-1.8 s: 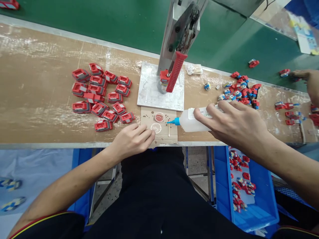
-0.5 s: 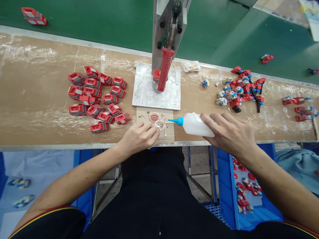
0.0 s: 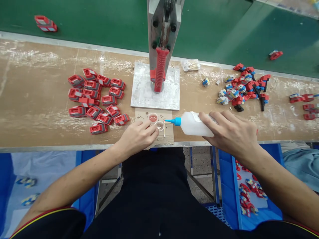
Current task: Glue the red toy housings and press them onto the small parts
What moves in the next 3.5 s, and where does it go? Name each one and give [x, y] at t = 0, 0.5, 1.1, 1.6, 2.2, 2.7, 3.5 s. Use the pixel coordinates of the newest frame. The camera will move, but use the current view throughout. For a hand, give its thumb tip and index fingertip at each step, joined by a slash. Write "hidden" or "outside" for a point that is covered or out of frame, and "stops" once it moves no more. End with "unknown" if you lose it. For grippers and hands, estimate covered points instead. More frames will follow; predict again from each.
white glue bottle with blue nozzle: [196, 124] [187, 120] [184, 114] [183, 114] [182, 114] [183, 114] [202, 114]
red toy housing: hidden [126, 140] [122, 136] [121, 140] [120, 141] [120, 141] [117, 141]
left hand: [153, 128]/[154, 132] [141, 133]/[142, 134] [136, 132]/[135, 131] [132, 136]/[133, 136] [131, 136]/[132, 137] [131, 136]/[132, 137] [128, 136]/[127, 136]
right hand: [208, 124]/[201, 115] [202, 119]/[188, 113] [192, 117]/[174, 112] [192, 116]/[171, 111] [189, 113]/[172, 112] [187, 113]/[171, 113] [207, 117]/[205, 105]

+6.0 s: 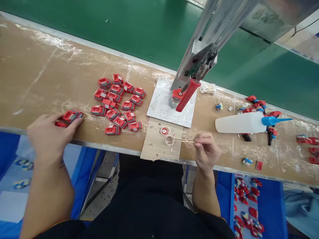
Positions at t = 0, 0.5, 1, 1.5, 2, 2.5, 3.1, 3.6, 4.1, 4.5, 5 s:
red toy housing: [61, 123] [110, 152] [154, 156] [153, 151] [147, 150] [147, 157] [152, 164] stops
red toy housing: [73, 116] [80, 112] stops
wooden cotton swab: [185, 141] [173, 139] [172, 141] [171, 141] [179, 153] [179, 158] [168, 163] [160, 162] [160, 163] [159, 164] [158, 162]
left hand: [81, 116]/[70, 116] [118, 157]/[99, 150] [158, 157]/[161, 153] [159, 159]/[156, 144] [157, 156]/[146, 146] [144, 146]/[153, 149] [161, 171]/[160, 159] [162, 168]/[162, 155] [161, 167]/[161, 156] stops
right hand: [194, 141]/[193, 143] [175, 142]/[178, 147] [170, 139]/[171, 143] [171, 141]/[170, 143] [183, 152]/[186, 143] [182, 157]/[184, 158] [172, 163]/[174, 163] [165, 162]/[165, 163] [164, 162]/[165, 162] [163, 163]/[163, 165] [164, 165]/[162, 166]

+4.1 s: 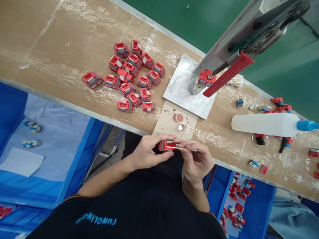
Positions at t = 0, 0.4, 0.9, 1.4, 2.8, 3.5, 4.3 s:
red toy housing: [167, 146] [166, 146] [166, 146] [165, 142] stops
wooden cotton swab: [178, 148] [176, 149] [175, 147] hidden [177, 138] [175, 143] [177, 140]
left hand: [174, 153]/[177, 141] [173, 153]/[177, 141] [171, 152]/[176, 141] [169, 147]/[173, 138] stops
right hand: [182, 147]/[184, 149] [182, 149]/[182, 150] [181, 151]/[181, 151] [191, 145]/[193, 147] [182, 138]/[180, 143] [179, 143]/[177, 147] [181, 143]/[178, 146]

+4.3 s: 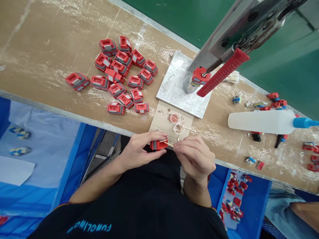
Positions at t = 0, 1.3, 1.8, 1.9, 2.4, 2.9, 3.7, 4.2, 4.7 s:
red toy housing: [159, 144] [159, 146] [159, 147] [159, 147] [157, 146] [154, 145] [157, 148] [158, 148] [147, 136]
wooden cotton swab: [170, 144] [172, 148] [172, 150] [169, 152] [196, 139] [189, 137] [170, 151] [165, 149] [182, 132]
left hand: [165, 149]/[167, 141] [164, 149]/[169, 142] [164, 149]/[167, 143] [164, 150]/[168, 144] [164, 153]/[163, 144] [162, 153]/[162, 144] [164, 151]/[165, 145] [164, 153]/[166, 146] [153, 143]/[153, 134]
right hand: [175, 147]/[172, 151] [176, 150]/[173, 152] [175, 150]/[172, 154] [175, 153]/[172, 156] [204, 143]/[201, 141] [196, 142]/[193, 143] [176, 155]/[170, 157] [173, 154]/[166, 156] [186, 133]/[183, 135]

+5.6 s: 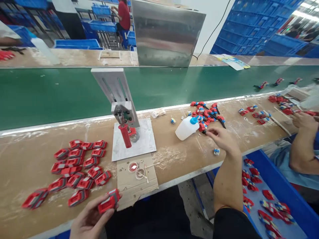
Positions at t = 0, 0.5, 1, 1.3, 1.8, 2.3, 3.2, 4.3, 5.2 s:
red toy housing: [109, 201] [127, 188] [144, 176] [138, 179] [135, 177] [133, 178] [93, 182] [117, 219] [58, 234]
red toy housing: [122, 101] [122, 101] [122, 101] [122, 101] [122, 101] [122, 101] hidden [148, 200] [103, 161]
small white, blue and yellow toy part: [172, 121] [173, 120] [165, 145] [154, 178] [145, 180] [140, 182] [81, 188] [119, 237] outside
right hand: [202, 130]/[201, 133] [173, 122]/[170, 121] unknown

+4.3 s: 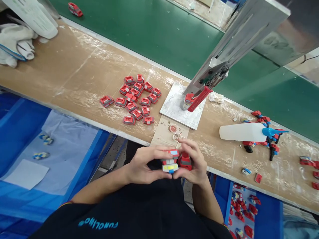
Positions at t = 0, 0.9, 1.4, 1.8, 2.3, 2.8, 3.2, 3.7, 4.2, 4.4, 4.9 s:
red toy housing: [169, 156] [123, 133] [140, 125] [142, 131] [139, 130] [144, 117] [175, 88] [192, 99] stops
red toy housing: [185, 161] [153, 106] [156, 104] [156, 104] [156, 104] [156, 104] [156, 104] [156, 104] hidden hidden hidden
small white, blue and yellow toy part: [170, 168] [125, 142] [141, 134] [143, 139] [140, 139] [146, 125] [174, 94] hidden hidden hidden hidden
red press lever: [199, 100] [199, 100] [201, 103] outside [292, 3] [292, 3] [292, 3] [271, 63] [210, 104] [213, 103] [208, 104]
assembled red and white toy: [190, 99] [190, 99] [190, 99] [190, 99] [192, 104] [212, 94] [246, 78] stops
left hand: [173, 176]/[174, 159] [131, 144]/[124, 129] [145, 140]/[142, 122] [145, 143]/[144, 127] [143, 141]/[142, 126] [148, 126]/[145, 114] [176, 98]/[174, 87] [191, 104]/[192, 93] [191, 104]/[190, 97] stops
right hand: [171, 171]/[173, 147] [151, 115]/[147, 105] [190, 119]/[190, 113] [311, 37]/outside [191, 103]/[197, 102] [214, 80]/[218, 78] [315, 42]/[302, 28] [253, 56]/[264, 42] [219, 112]/[214, 106] [218, 103]/[217, 112] [211, 104]/[212, 115]

